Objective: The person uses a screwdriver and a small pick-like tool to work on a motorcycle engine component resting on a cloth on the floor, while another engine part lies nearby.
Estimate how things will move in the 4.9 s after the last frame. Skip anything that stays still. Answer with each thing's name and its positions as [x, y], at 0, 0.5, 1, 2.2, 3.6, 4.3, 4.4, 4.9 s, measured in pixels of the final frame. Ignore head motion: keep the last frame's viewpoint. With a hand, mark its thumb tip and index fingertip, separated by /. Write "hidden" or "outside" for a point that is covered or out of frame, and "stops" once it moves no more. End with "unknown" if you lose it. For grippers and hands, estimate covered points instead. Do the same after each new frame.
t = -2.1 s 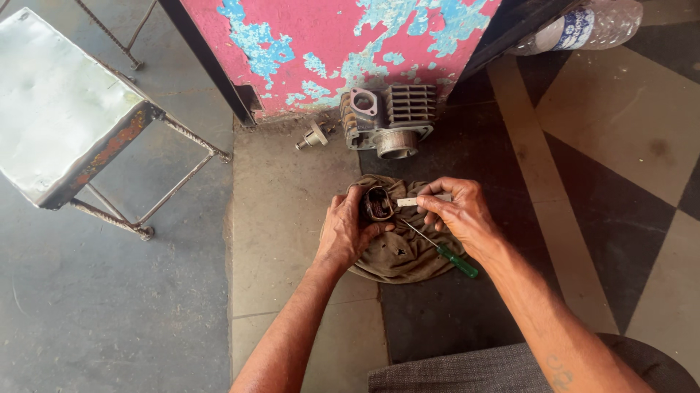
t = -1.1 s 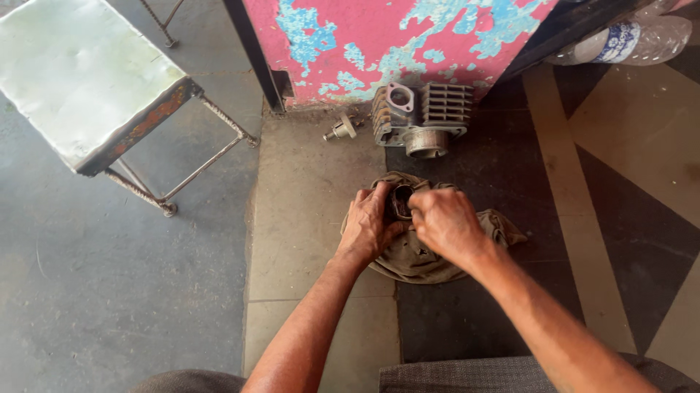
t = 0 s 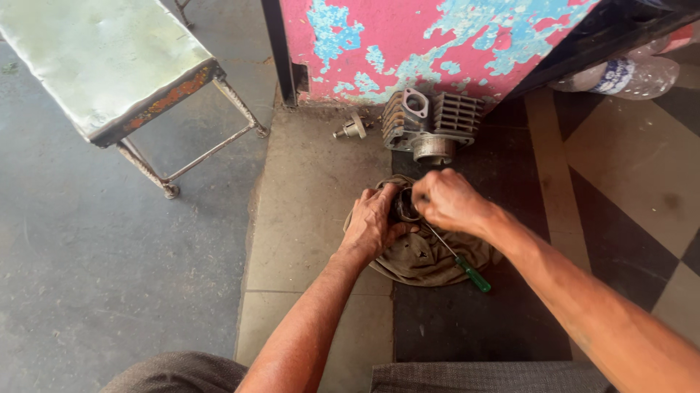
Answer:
left hand: [414, 233]/[403, 187] [414, 233]/[403, 189] [413, 233]/[401, 187] [404, 220]/[405, 179] [408, 229]/[407, 193] stops
right hand: [430, 207]/[420, 212] [422, 200]/[416, 204] [423, 195]/[419, 194] [440, 204]/[432, 195] [423, 207]/[416, 211] [423, 202]/[414, 200] stops

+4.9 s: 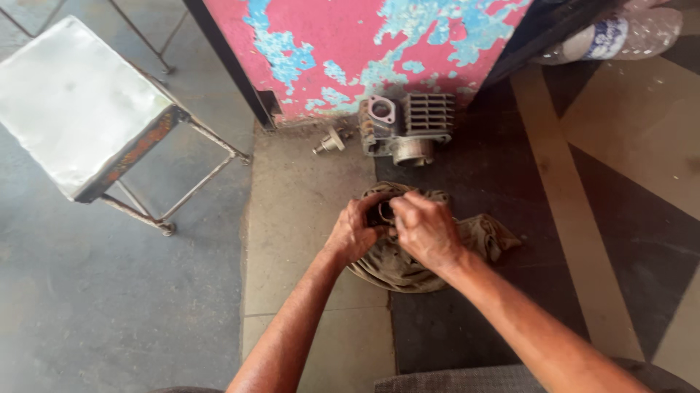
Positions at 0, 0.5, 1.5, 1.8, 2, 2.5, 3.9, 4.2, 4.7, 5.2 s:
thin flat scraper blade: hidden hidden [415, 194] [415, 196] [415, 197] [404, 200] [400, 199] [399, 199] [403, 196] [397, 201]
right hand: [403, 208]/[394, 201] [402, 207]/[395, 198] [420, 195]/[419, 190] [420, 195]/[420, 189] [423, 196]/[421, 191] [421, 202]/[408, 198] [422, 202]/[409, 195] [419, 206]/[407, 200] [420, 196]/[412, 192] [408, 203]/[400, 197]

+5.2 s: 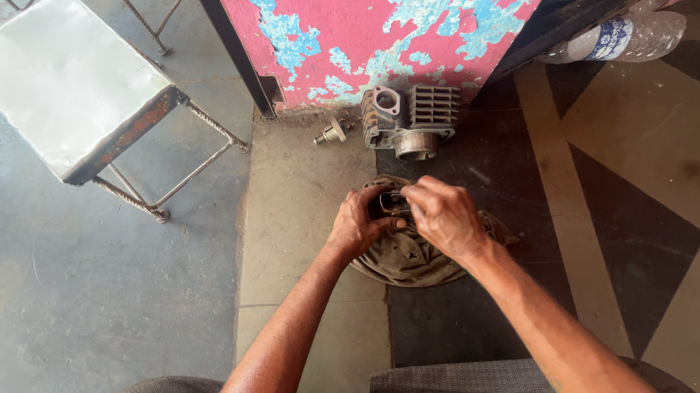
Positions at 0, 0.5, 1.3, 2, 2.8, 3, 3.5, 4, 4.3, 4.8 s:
thin flat scraper blade: [399, 196] [400, 196] [402, 196] [402, 197] [426, 190] [417, 197] [417, 196] [418, 195] [418, 194] [414, 200]
right hand: [411, 198]/[403, 192] [405, 211]/[398, 196] [416, 200]/[407, 191] [417, 200]/[411, 195] [435, 194]/[430, 188] [430, 200]/[423, 194] [428, 200]/[412, 196] [422, 198]/[410, 196] [427, 188]/[423, 184] [419, 199]/[414, 195]

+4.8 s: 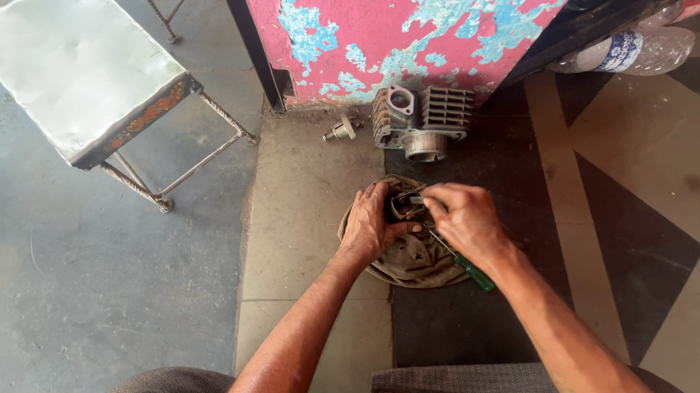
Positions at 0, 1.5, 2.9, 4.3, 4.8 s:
thin flat scraper blade: [421, 201] [464, 219] hidden hidden hidden
green-handled screwdriver: [458, 259] [458, 259] [453, 217] [449, 210] [449, 209]
right hand: [426, 200]/[422, 195] [470, 258]/[488, 250] [461, 210]/[454, 214] [454, 209]/[449, 215] [449, 211]/[444, 217]

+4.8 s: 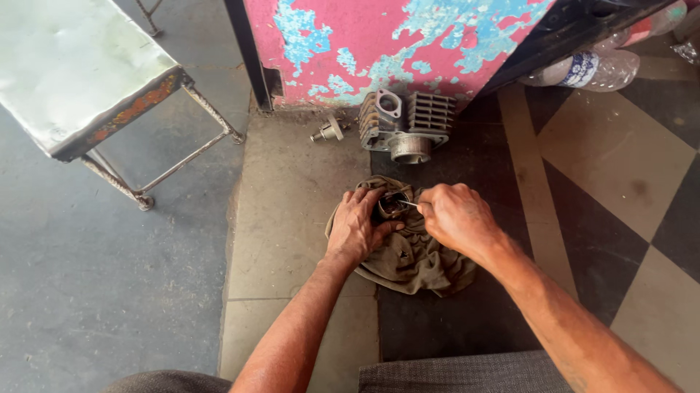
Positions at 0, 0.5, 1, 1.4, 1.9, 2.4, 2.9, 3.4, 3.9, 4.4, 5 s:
right hand: [432, 211]/[427, 217] [430, 214]/[429, 221] [430, 214]/[426, 212] [419, 213]/[418, 221] [421, 212]/[423, 219] [421, 213]/[422, 214] [421, 211]/[422, 212] [429, 211]/[427, 217] [421, 216]/[421, 221] [432, 212]/[432, 205] [425, 197]/[422, 198]

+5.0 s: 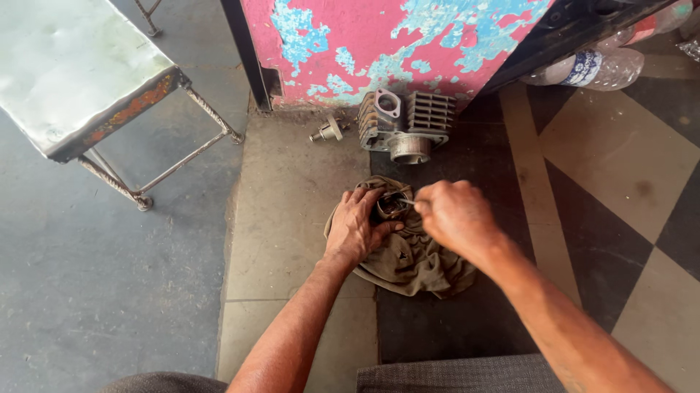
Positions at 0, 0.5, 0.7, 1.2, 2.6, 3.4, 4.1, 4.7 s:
green-handled screwdriver: [431, 207] [425, 203] [428, 200] [432, 194] stops
right hand: [424, 197]/[421, 199] [423, 197]/[421, 195] [422, 196]/[421, 193] [417, 197]/[418, 194] [421, 195]/[421, 188] [422, 192]/[422, 186] [416, 190]/[416, 185] [422, 196]/[422, 190]

